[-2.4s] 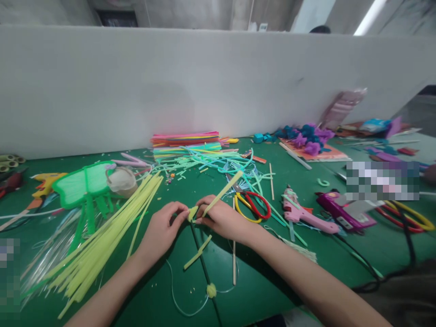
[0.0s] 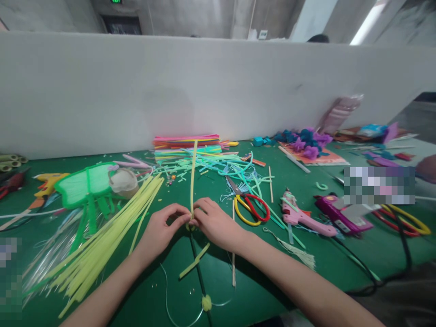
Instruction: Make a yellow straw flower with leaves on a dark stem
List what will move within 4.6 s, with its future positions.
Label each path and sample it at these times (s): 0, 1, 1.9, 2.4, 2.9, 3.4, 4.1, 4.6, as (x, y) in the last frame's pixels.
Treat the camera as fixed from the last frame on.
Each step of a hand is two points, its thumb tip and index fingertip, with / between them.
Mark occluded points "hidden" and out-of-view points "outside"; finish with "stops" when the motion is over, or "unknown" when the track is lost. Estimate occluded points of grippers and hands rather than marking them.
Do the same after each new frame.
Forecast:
dark stem with yellow wrapped pieces and clear loops: (197, 261) (199, 257) (197, 257) (199, 254) (204, 251) (198, 238) (185, 241) (184, 257)
long yellow pipe cleaner: (193, 177) (143, 210) (137, 225) (141, 222) (145, 220) (145, 213) (144, 201) (145, 212)
left hand: (189, 214)/(190, 218) (186, 217)/(187, 217) (184, 218)/(180, 223) (180, 224)/(179, 226) (182, 226)/(181, 227) (174, 214)/(172, 216) (167, 202)/(163, 203) (175, 211)/(174, 200)
right hand: (191, 220)/(192, 220) (192, 222)/(191, 221) (193, 217)/(194, 217) (203, 212)/(204, 214) (209, 203)/(210, 205) (213, 196)/(215, 198) (210, 201)/(213, 203) (197, 227)/(194, 212)

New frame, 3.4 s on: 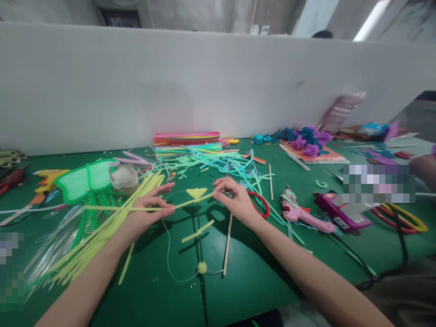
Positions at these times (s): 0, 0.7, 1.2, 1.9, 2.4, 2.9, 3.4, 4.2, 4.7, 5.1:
dark stem with yellow wrapped pieces and clear loops: (199, 233) (186, 235) (185, 251) (188, 249) (194, 245) (198, 240) (193, 244) (194, 240) (193, 241) (194, 248)
long yellow pipe cleaner: (146, 209) (145, 196) (146, 207) (135, 208) (138, 205) (150, 202) (138, 222) (138, 221) (138, 220) (129, 231)
left hand: (175, 209)/(173, 212) (168, 198)/(164, 199) (176, 207)/(175, 196) (177, 206)/(175, 196) (177, 202)/(175, 191) (127, 176)/(113, 165) (192, 213)/(192, 212) (187, 209)/(193, 210) (187, 209)/(190, 212) (189, 216)/(189, 215)
right hand: (214, 193)/(215, 195) (211, 197)/(214, 199) (198, 222)/(194, 208) (198, 211)/(197, 199) (201, 208)/(201, 211) (201, 205)/(205, 211) (200, 212)/(199, 208) (203, 204)/(199, 208) (200, 204)/(198, 205) (197, 211)/(196, 210)

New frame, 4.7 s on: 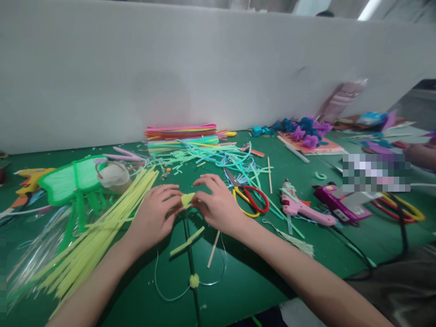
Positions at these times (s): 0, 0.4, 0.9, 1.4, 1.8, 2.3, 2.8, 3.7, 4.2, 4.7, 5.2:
dark stem with yellow wrapped pieces and clear loops: (189, 242) (190, 249) (190, 253) (188, 263) (188, 263) (187, 261) (187, 261) (187, 263) (188, 264) (193, 255) (195, 252)
long yellow pipe cleaner: (127, 222) (117, 234) (118, 233) (104, 245) (105, 246) (104, 246) (103, 247) (100, 250) (101, 249) (143, 233) (151, 214)
left hand: (181, 208)/(185, 211) (184, 215)/(184, 213) (183, 214)/(186, 206) (186, 217)/(185, 209) (187, 217)/(184, 214) (188, 217)/(183, 214) (187, 217)/(184, 213) (187, 217)/(184, 214) (186, 218)/(184, 212) (143, 235)/(149, 229) (153, 215)/(149, 223)
right hand: (195, 201)/(194, 203) (193, 209)/(192, 208) (192, 212)/(192, 209) (197, 210)/(195, 200) (193, 208)/(193, 200) (191, 206)/(193, 203) (197, 210)/(191, 211) (186, 204)/(191, 212) (187, 200)/(192, 213) (193, 202)/(197, 209) (195, 202)/(199, 209)

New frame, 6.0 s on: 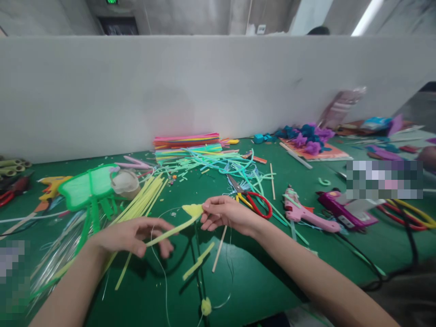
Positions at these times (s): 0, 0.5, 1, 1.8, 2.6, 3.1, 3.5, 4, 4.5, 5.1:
dark stem with yellow wrapped pieces and clear loops: (200, 262) (202, 266) (201, 265) (199, 264) (200, 264) (200, 261) (197, 258) (194, 263) (190, 263) (189, 261)
long yellow pipe cleaner: (157, 240) (172, 253) (167, 243) (162, 206) (170, 204) (168, 203) (163, 202) (160, 197) (163, 192) (152, 181)
left hand: (143, 252)/(174, 229) (137, 199)/(143, 209) unknown
right hand: (201, 205)/(204, 213) (204, 205)/(205, 213) (203, 206)/(206, 214) (203, 210)/(202, 217) (196, 222)/(198, 224) (198, 221)/(199, 222) (191, 213)/(189, 212) (179, 216)/(185, 216) (181, 212)/(183, 214) (179, 207)/(179, 212)

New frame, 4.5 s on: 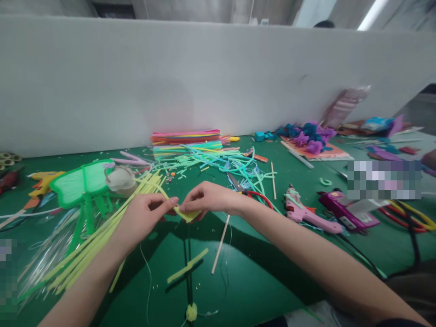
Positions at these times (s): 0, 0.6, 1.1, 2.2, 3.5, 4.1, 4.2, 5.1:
dark stem with yellow wrapped pieces and clear loops: (189, 266) (189, 264) (192, 259) (198, 271) (175, 247) (199, 233) (195, 230) (197, 239)
long yellow pipe cleaner: (161, 190) (150, 178) (166, 167) (155, 196) (208, 146) (209, 125) (204, 142) (196, 158)
left hand: (179, 200)/(175, 214) (179, 200)/(174, 208) (181, 200)/(183, 204) (189, 211)/(182, 207) (170, 188)/(174, 173) (181, 180)/(188, 180) (180, 176)/(182, 181) (189, 185)/(190, 185)
right hand: (180, 212)/(182, 213) (178, 206)/(178, 211) (183, 206)/(183, 209) (193, 213)/(188, 211) (167, 186)/(163, 183) (183, 178)/(188, 157) (190, 179)/(188, 169) (194, 175)/(190, 178)

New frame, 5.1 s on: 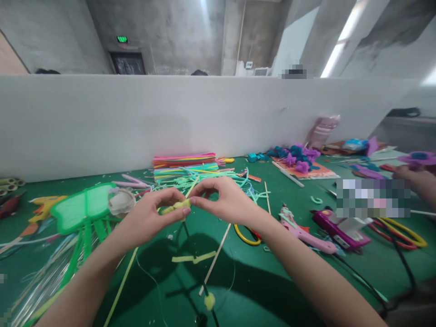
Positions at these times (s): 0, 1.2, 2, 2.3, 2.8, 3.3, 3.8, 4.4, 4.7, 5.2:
dark stem with yellow wrapped pieces and clear loops: (195, 260) (181, 251) (125, 255) (128, 257) (137, 252) (156, 265) (156, 262) (159, 259) (161, 260) (153, 276)
long yellow pipe cleaner: (193, 184) (195, 207) (179, 216) (182, 200) (169, 191) (221, 256) (207, 220) (209, 199) (190, 195) (180, 209)
scissors with red and yellow handles: (245, 229) (239, 217) (218, 221) (216, 220) (222, 220) (221, 221) (224, 221) (219, 220) (220, 220) (225, 214)
left hand: (188, 209)/(188, 208) (173, 204)/(175, 206) (158, 206)/(162, 202) (162, 212)/(167, 205) (165, 209)/(171, 202) (179, 214)/(192, 214) (181, 217)/(190, 214) (180, 220)/(192, 215) (187, 232)/(198, 220) (195, 235)/(200, 231)
right hand: (192, 199)/(189, 202) (244, 223)/(241, 213) (207, 231)/(212, 214) (205, 240)/(210, 211) (222, 231)/(213, 210) (220, 230)/(214, 209) (221, 224)/(216, 211) (220, 218)/(216, 215) (216, 221)/(217, 216) (214, 220)/(223, 209)

